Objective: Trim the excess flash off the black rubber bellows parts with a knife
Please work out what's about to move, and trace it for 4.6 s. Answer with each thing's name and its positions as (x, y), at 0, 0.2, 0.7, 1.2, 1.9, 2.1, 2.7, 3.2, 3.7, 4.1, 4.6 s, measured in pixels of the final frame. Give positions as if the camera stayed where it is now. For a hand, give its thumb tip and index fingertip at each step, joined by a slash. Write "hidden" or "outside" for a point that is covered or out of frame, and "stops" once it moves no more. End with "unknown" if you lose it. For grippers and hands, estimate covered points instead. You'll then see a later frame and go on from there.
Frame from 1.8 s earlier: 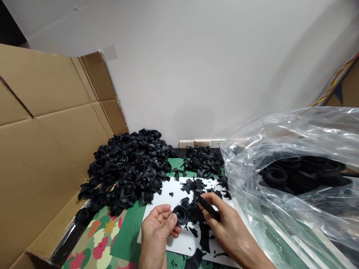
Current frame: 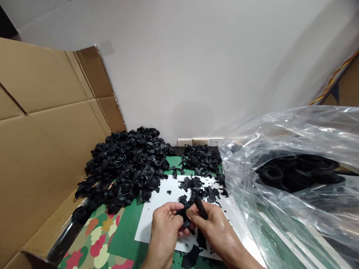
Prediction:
black rubber bellows: (184, 217) (184, 216) (182, 214) (183, 214) (175, 212) (175, 214) (181, 216) (180, 213) (179, 215) (177, 216) (177, 217)
black-handled trimming knife: (203, 211) (205, 209) (205, 207) (204, 207) (211, 207) (210, 208) (200, 215) (204, 212) (202, 212) (203, 208) (210, 199)
left hand: (184, 217)/(184, 207) (186, 215)/(186, 207) (182, 213)/(185, 204) (182, 217)/(184, 205) (178, 222)/(173, 208) (178, 225)/(172, 208) (183, 227)/(180, 209) (181, 219)/(175, 207) (180, 218)/(175, 209) (177, 219)/(175, 213) (178, 222)/(175, 214)
right hand: (188, 212)/(191, 221) (188, 208)/(192, 220) (186, 206)/(191, 219) (185, 204)/(191, 218) (199, 203)/(197, 200) (193, 203)/(199, 222) (184, 215)/(188, 223) (186, 211)/(193, 222) (183, 209)/(189, 221) (188, 205)/(188, 210) (202, 196)/(200, 206)

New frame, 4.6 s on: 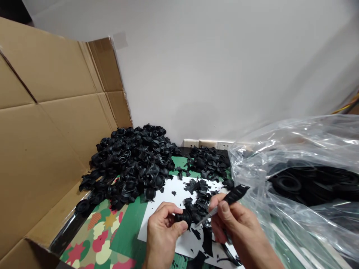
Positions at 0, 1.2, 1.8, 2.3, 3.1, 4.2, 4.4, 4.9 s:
black-handled trimming knife: (223, 204) (214, 247) (221, 215) (219, 225) (225, 203) (226, 211) (227, 210) (204, 213)
left hand: (184, 223)/(182, 215) (187, 225)/(186, 221) (186, 225)/(186, 218) (189, 227)/(187, 221) (187, 227)/(184, 215) (185, 223)/(183, 215) (185, 222)/(184, 216) (183, 220)/(191, 218)
right hand: (215, 200)/(210, 210) (201, 223)/(194, 222) (204, 216)/(203, 213) (197, 227)/(194, 227) (209, 203)/(210, 210) (211, 211)/(203, 208) (211, 210)/(205, 210) (197, 220)/(195, 229)

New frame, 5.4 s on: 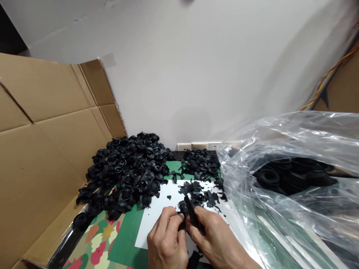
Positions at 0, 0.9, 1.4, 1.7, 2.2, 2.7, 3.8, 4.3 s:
black rubber bellows: (182, 222) (176, 222) (175, 214) (183, 215) (187, 216) (183, 220) (178, 221) (182, 223)
black-handled trimming knife: (193, 216) (207, 206) (200, 217) (201, 219) (207, 213) (204, 213) (215, 207) (205, 211)
left hand: (173, 228)/(187, 220) (181, 230)/(174, 219) (171, 207)/(174, 215) (175, 202)/(186, 219) (192, 228)/(186, 209) (185, 219)/(181, 212) (180, 221)/(182, 215) (185, 221)/(185, 218)
right hand: (190, 219)/(192, 230) (196, 208)/(201, 220) (187, 220)/(185, 220) (189, 222)/(187, 224) (190, 214)/(196, 223) (189, 215)/(195, 225) (197, 208)/(202, 216) (190, 216)/(199, 228)

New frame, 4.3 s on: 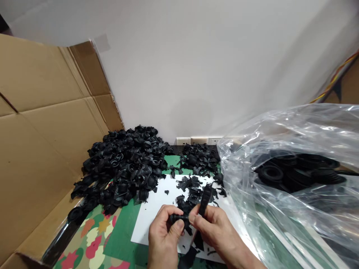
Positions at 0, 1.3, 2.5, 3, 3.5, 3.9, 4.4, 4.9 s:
black-handled trimming knife: (203, 208) (212, 208) (199, 210) (199, 208) (209, 203) (219, 205) (214, 209) (213, 216)
left hand: (182, 218)/(182, 215) (180, 221)/(182, 223) (180, 223)/(179, 216) (180, 217)/(179, 216) (179, 213)/(178, 212) (181, 220)/(181, 218) (177, 220)/(181, 220) (179, 220)/(181, 222)
right hand: (187, 214)/(196, 225) (195, 211)/(192, 214) (183, 212)/(188, 223) (185, 209)/(190, 223) (195, 200)/(197, 214) (205, 203)/(199, 205) (197, 212)/(193, 211) (192, 218)/(189, 222)

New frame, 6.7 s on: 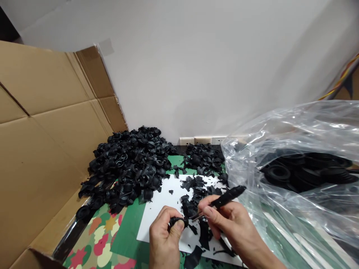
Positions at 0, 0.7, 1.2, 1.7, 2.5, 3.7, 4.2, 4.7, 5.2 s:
black rubber bellows: (178, 223) (179, 223) (189, 230) (180, 222) (185, 215) (185, 217) (183, 219) (181, 223) (180, 225)
black-handled trimming knife: (218, 203) (213, 206) (223, 224) (206, 206) (205, 206) (206, 207) (203, 207) (206, 213) (204, 215)
left hand: (181, 218)/(183, 222) (182, 220)/(187, 225) (189, 225)/(195, 230) (182, 220)/(185, 221) (186, 224)/(183, 207) (191, 223)/(186, 213) (189, 222)/(186, 219) (185, 226)/(185, 225) (183, 226)/(183, 229)
right hand: (200, 205)/(199, 213) (196, 205)/(196, 215) (202, 214)/(199, 221) (192, 206)/(200, 222) (192, 208)/(199, 224) (192, 208)/(199, 223) (189, 208)/(198, 225) (192, 218)/(191, 227) (192, 225)/(192, 235)

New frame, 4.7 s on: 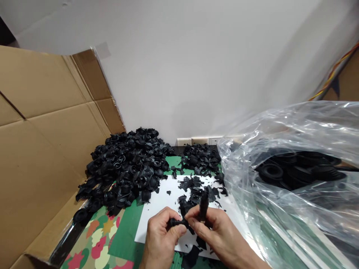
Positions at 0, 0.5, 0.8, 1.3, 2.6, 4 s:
black rubber bellows: (178, 223) (177, 225) (180, 228) hidden (201, 205) (206, 208)
black-handled trimming knife: (203, 213) (201, 215) (198, 215) (189, 225) (245, 205) (242, 214)
left hand: (183, 227)/(182, 226) (180, 227)/(181, 229) (179, 228)/(183, 232) (180, 222)/(183, 236) (209, 216)/(204, 199) (211, 211)/(210, 209)
right hand: (189, 218)/(188, 227) (189, 225)/(189, 235) (192, 226)/(196, 238) (199, 230)/(193, 231) (221, 203)/(222, 214) (221, 207)/(213, 213)

